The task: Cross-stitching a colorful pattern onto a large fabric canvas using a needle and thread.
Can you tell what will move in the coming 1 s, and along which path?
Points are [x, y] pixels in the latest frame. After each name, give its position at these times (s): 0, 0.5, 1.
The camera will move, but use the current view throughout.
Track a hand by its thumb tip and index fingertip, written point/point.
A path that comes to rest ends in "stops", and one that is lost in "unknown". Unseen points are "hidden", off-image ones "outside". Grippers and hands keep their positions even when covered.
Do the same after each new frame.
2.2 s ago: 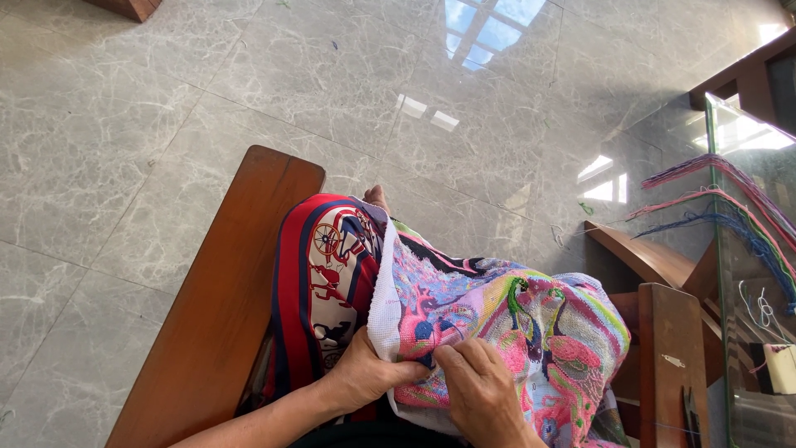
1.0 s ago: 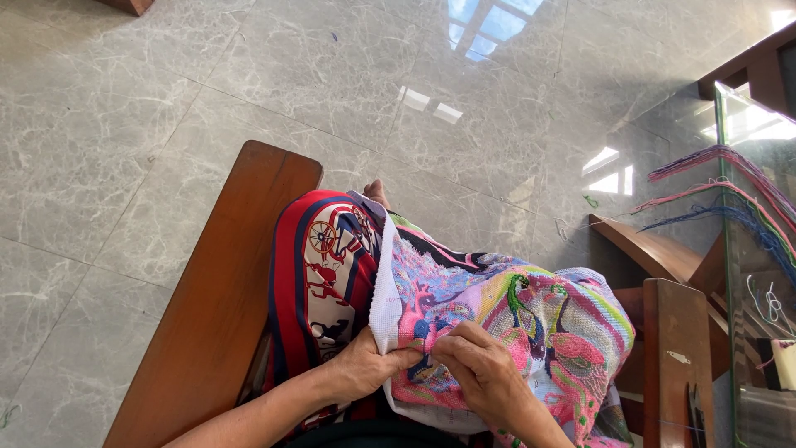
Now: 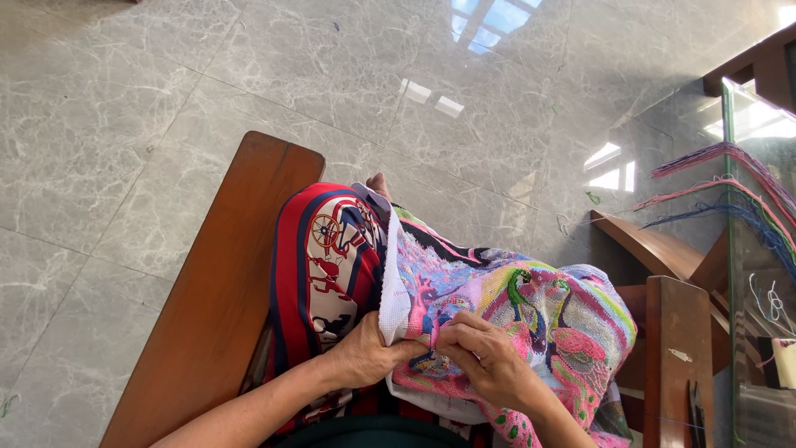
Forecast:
left hand: [429, 345]/[429, 339] [431, 356]/[430, 321] [430, 358]/[431, 325]

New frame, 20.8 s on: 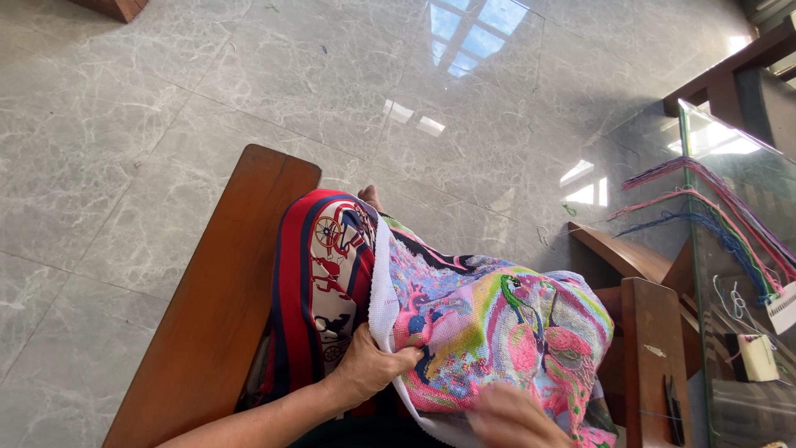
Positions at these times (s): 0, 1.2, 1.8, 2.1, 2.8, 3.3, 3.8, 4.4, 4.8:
needle with blue thread: hidden [449, 419] [425, 354] [424, 353] [423, 348] [422, 352] [419, 353] [417, 353] [422, 348]
left hand: [422, 349]/[417, 341] [414, 368]/[425, 335] [415, 365]/[420, 338] [413, 365]/[421, 340] [418, 346]/[416, 328] [417, 350]/[419, 336] [416, 356]/[420, 346] [415, 357]/[418, 351] [417, 364]/[425, 339]
right hand: outside/[475, 420] [466, 423]/[474, 432] [433, 362]/[432, 351] [433, 361]/[430, 350] [430, 359]/[431, 348] [430, 361]/[430, 352] [426, 362]/[426, 353] [424, 363]/[426, 354] [419, 371]/[427, 339]

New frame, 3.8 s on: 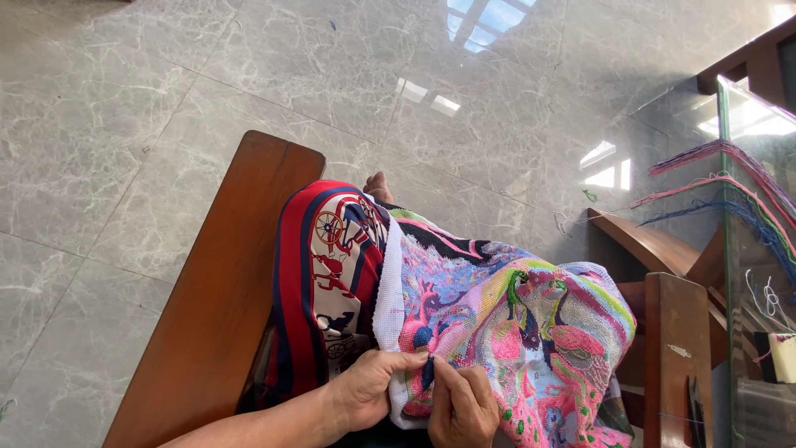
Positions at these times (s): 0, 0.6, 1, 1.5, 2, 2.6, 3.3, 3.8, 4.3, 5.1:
needle with blue thread: [430, 357] [428, 356] [434, 350] [438, 339] [450, 352] [446, 354] [445, 353] [445, 348] [459, 335] [474, 305]
left hand: [427, 356]/[432, 346] [426, 358]/[429, 351] [428, 368]/[437, 341] [429, 374]/[437, 324] [428, 370]/[428, 324] [424, 372]/[427, 327] [424, 372]/[427, 328] [421, 373]/[424, 328] [426, 372]/[431, 326] [424, 375]/[432, 318]
right hand: [437, 367]/[437, 358] [435, 367]/[437, 358] [430, 374]/[439, 342] [435, 354]/[437, 317] [469, 346]/[475, 315] [458, 350]/[468, 325] [455, 356]/[463, 318] [478, 334]/[462, 310] [468, 328]/[455, 310] [516, 267]/[513, 269]

